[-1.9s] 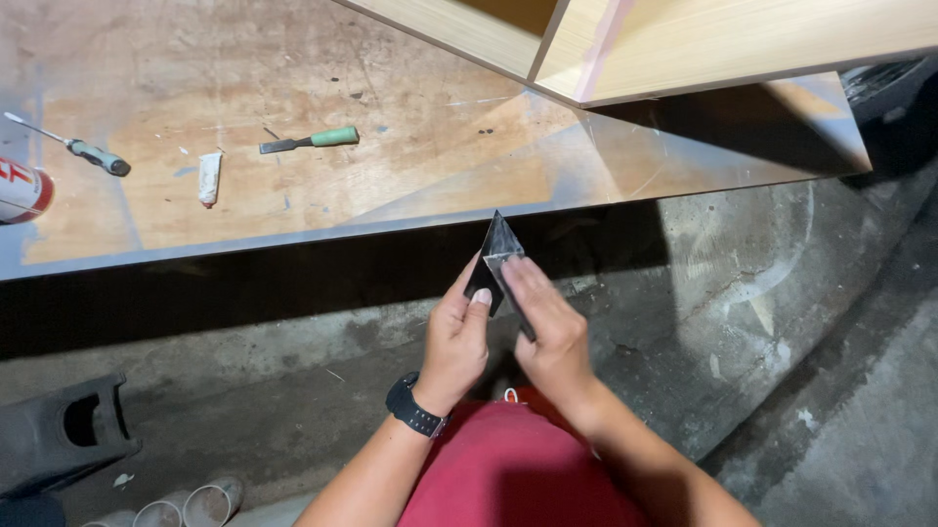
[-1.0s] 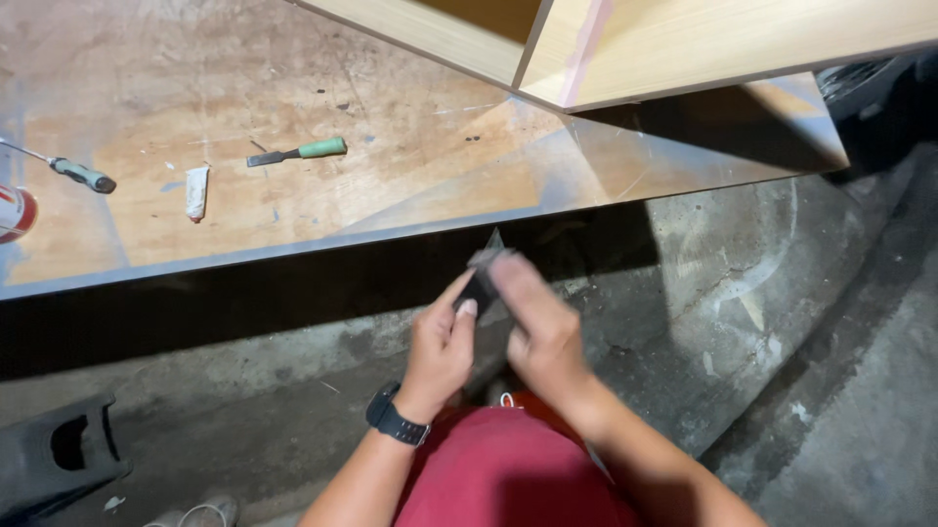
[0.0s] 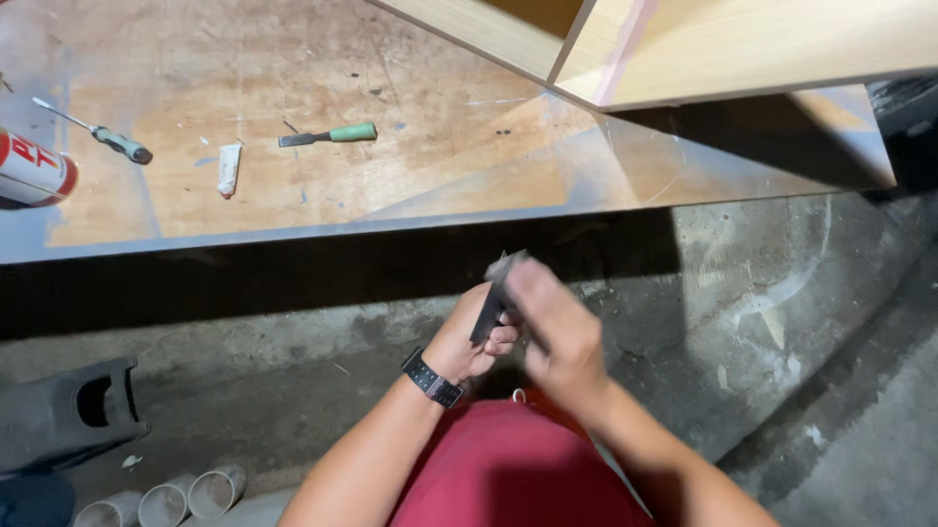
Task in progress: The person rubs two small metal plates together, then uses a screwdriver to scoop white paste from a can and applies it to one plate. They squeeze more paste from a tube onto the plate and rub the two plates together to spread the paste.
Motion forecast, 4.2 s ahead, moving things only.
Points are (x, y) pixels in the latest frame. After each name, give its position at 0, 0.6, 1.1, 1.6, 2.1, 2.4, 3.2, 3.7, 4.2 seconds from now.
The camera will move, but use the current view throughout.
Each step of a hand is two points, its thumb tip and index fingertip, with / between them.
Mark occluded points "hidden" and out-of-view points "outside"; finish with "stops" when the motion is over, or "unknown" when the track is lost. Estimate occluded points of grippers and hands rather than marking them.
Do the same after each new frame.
small square metal plate: (491, 305) (489, 267) (503, 274) (512, 296) (491, 305) (479, 309) (468, 293) (483, 326) (489, 283)
small square metal plate: (511, 272) (542, 263) (532, 282) (542, 256) (508, 272) (490, 262) (465, 349) (567, 252) (591, 272)
left hand: (513, 278)/(521, 292) (476, 259)/(468, 239) (503, 281)/(510, 258) (503, 291)/(512, 273) (502, 254)/(508, 291) (497, 274)/(506, 305) (494, 275)/(526, 301) (483, 268)/(505, 309) (534, 335)/(531, 332)
right hand: (545, 317)/(501, 282) (576, 311)/(549, 264) (558, 302)/(525, 265) (568, 288)/(532, 248) (528, 308)/(504, 272) (508, 300)/(484, 265) (482, 376)/(457, 351) (578, 271)/(552, 224) (593, 285)/(583, 251)

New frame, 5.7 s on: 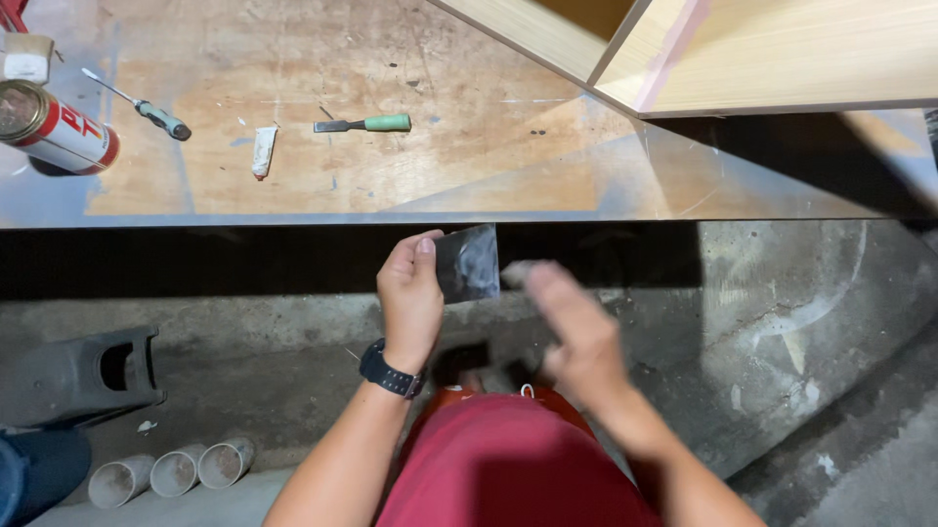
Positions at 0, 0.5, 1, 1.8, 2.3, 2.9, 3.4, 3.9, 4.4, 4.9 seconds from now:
small square metal plate: (465, 263) (484, 245) (499, 238) (504, 246) (534, 282) (543, 301) (535, 304) (515, 267) (510, 261) (526, 279)
small square metal plate: (520, 275) (541, 287) (530, 275) (527, 255) (603, 256) (590, 271) (580, 296) (553, 338) (582, 291) (630, 265)
left hand: (417, 242)/(435, 231) (445, 235)/(452, 222) (475, 237)/(478, 215) (481, 238)/(491, 217) (513, 279)/(531, 268) (524, 290)/(541, 279) (516, 288)/(532, 279) (488, 261)/(503, 245) (511, 291)/(521, 296) (536, 318)/(532, 324)
right hand: (554, 331)/(520, 279) (573, 317)/(534, 267) (557, 309)/(527, 256) (561, 283)/(529, 252) (618, 235)/(626, 216) (596, 251)/(607, 234) (586, 276)/(592, 255) (553, 323)/(557, 297) (608, 318)/(593, 294) (635, 269)/(639, 250)

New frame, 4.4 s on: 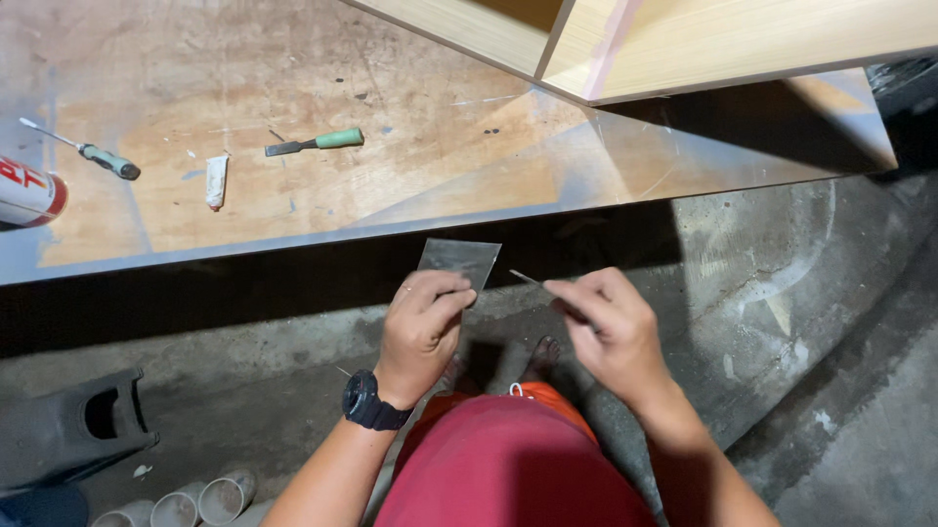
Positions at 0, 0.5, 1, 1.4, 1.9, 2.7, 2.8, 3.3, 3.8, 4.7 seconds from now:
small square metal plate: (459, 265) (475, 281) (460, 275) (475, 281) (466, 278) (511, 317) (511, 317) (499, 291) (463, 278) (474, 270)
small square metal plate: (536, 285) (582, 254) (559, 303) (545, 260) (560, 296) (566, 275) (562, 277) (571, 292) (540, 306) (561, 303)
left hand: (464, 295)/(474, 298) (488, 319)/(487, 326) (456, 298)/(469, 308) (483, 324)/(492, 328) (448, 297)/(459, 294) (489, 327)/(501, 324) (489, 326)/(501, 323) (475, 305)/(486, 301) (484, 311)/(488, 318) (481, 302)/(494, 308)
right hand: (565, 309)/(546, 288) (587, 257)/(589, 238) (561, 297)/(563, 290) (570, 283)/(548, 266) (560, 282)/(563, 284) (573, 260)/(576, 270) (570, 264)/(573, 272) (573, 285)/(578, 295) (566, 321)/(546, 305) (567, 301)/(572, 305)

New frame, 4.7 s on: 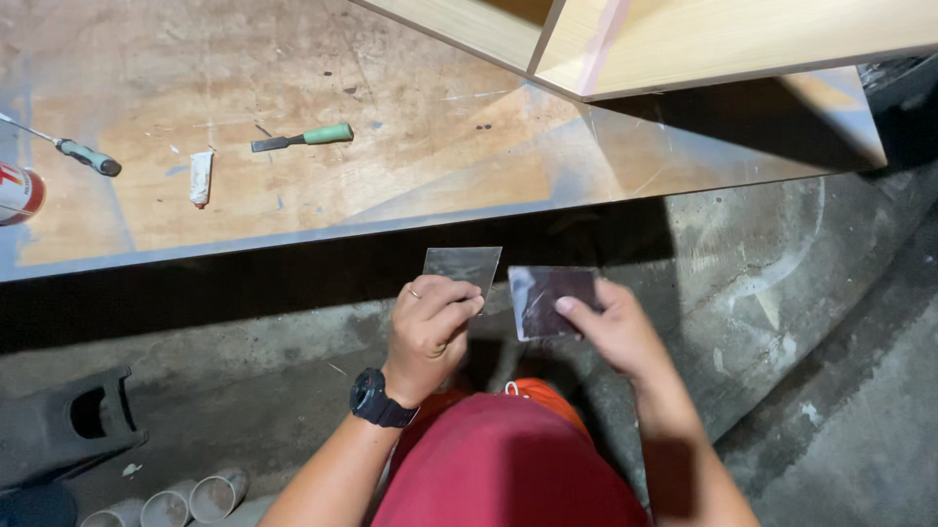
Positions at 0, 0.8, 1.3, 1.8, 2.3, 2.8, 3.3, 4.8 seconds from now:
small square metal plate: (462, 271) (476, 304) (442, 318) (458, 335) (401, 255) (353, 183) (251, 200) (147, 261)
small square metal plate: (551, 302) (610, 267) (538, 260) (450, 280) (348, 260) (260, 248) (189, 257) (167, 264)
left hand: (469, 303)/(483, 308) (463, 292)/(458, 280) (431, 297)/(420, 268) (437, 306)/(444, 312) (337, 273)/(334, 282) (266, 253)/(252, 252) (183, 259)/(181, 258) (181, 265)/(192, 278)
right hand: (556, 299)/(562, 303) (614, 269)/(604, 273) (559, 262)/(562, 259) (463, 299)/(468, 291) (398, 280)/(394, 265) (356, 194)/(352, 170) (261, 212)/(254, 195) (163, 260)/(154, 250)

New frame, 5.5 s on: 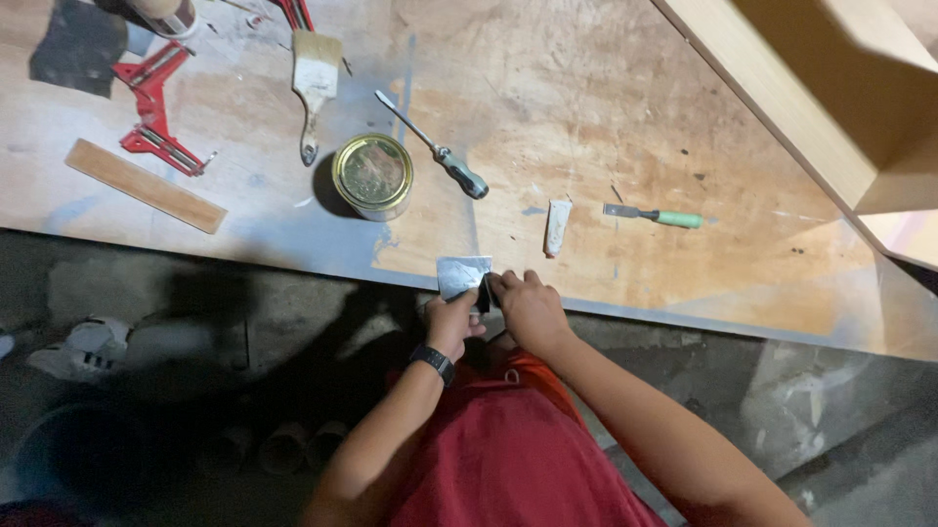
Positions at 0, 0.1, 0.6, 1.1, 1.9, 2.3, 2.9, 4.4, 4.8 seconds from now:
small square metal plate: (487, 291) (489, 283) (488, 288) (473, 275) (478, 276) (478, 278) (467, 275) (450, 261) (473, 279)
small square metal plate: (462, 278) (461, 277) (460, 273) (449, 266) (448, 267) (452, 267) (446, 267) (434, 275) (449, 266)
left hand: (478, 290)/(471, 299) (477, 292)/(469, 300) (472, 289)/(457, 295) (462, 280)/(445, 288) (462, 283)/(446, 293) stops
right hand: (509, 302)/(490, 283) (508, 289)/(495, 274) (510, 297)/(494, 286) (491, 281)/(477, 270) (495, 292)/(479, 283) (498, 291)/(483, 279) (485, 279)/(471, 267) (467, 261)/(457, 247) (486, 294)/(477, 284)

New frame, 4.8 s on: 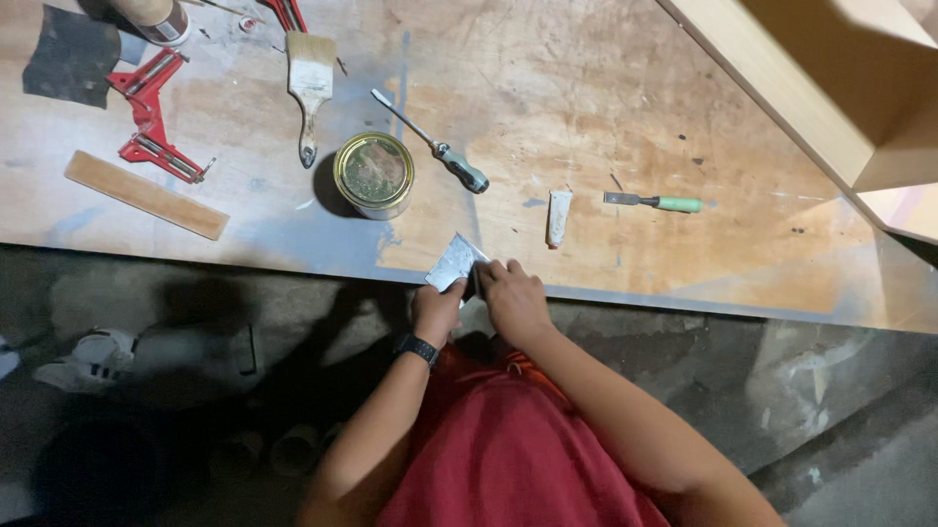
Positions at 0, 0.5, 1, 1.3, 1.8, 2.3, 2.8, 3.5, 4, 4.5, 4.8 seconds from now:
small square metal plate: (478, 275) (487, 278) (495, 286) (493, 286) (478, 277) (458, 260) (457, 263) (617, 344) (694, 405) (737, 481) (730, 416)
small square metal plate: (453, 263) (456, 269) (458, 274) (456, 269) (449, 268) (441, 274) (438, 272) (557, 373) (638, 424) (666, 422) (671, 420)
left hand: (464, 280)/(450, 294) (464, 285)/(455, 301) (466, 289)/(450, 299) (468, 284)/(451, 295) (468, 283)/(450, 294) (456, 290)/(442, 294) (454, 290)/(450, 291) (556, 375)/(559, 358) (628, 425)/(635, 412) (637, 425)/(665, 421) (636, 422)/(670, 420)
right hand: (491, 289)/(482, 279) (501, 286)/(491, 273) (510, 298)/(499, 285) (509, 297)/(498, 286) (496, 290)/(483, 278) (475, 262)/(467, 248) (471, 271)/(463, 258) (624, 343)/(635, 308) (704, 408)/(722, 387) (733, 487)/(735, 477) (741, 416)/(736, 423)

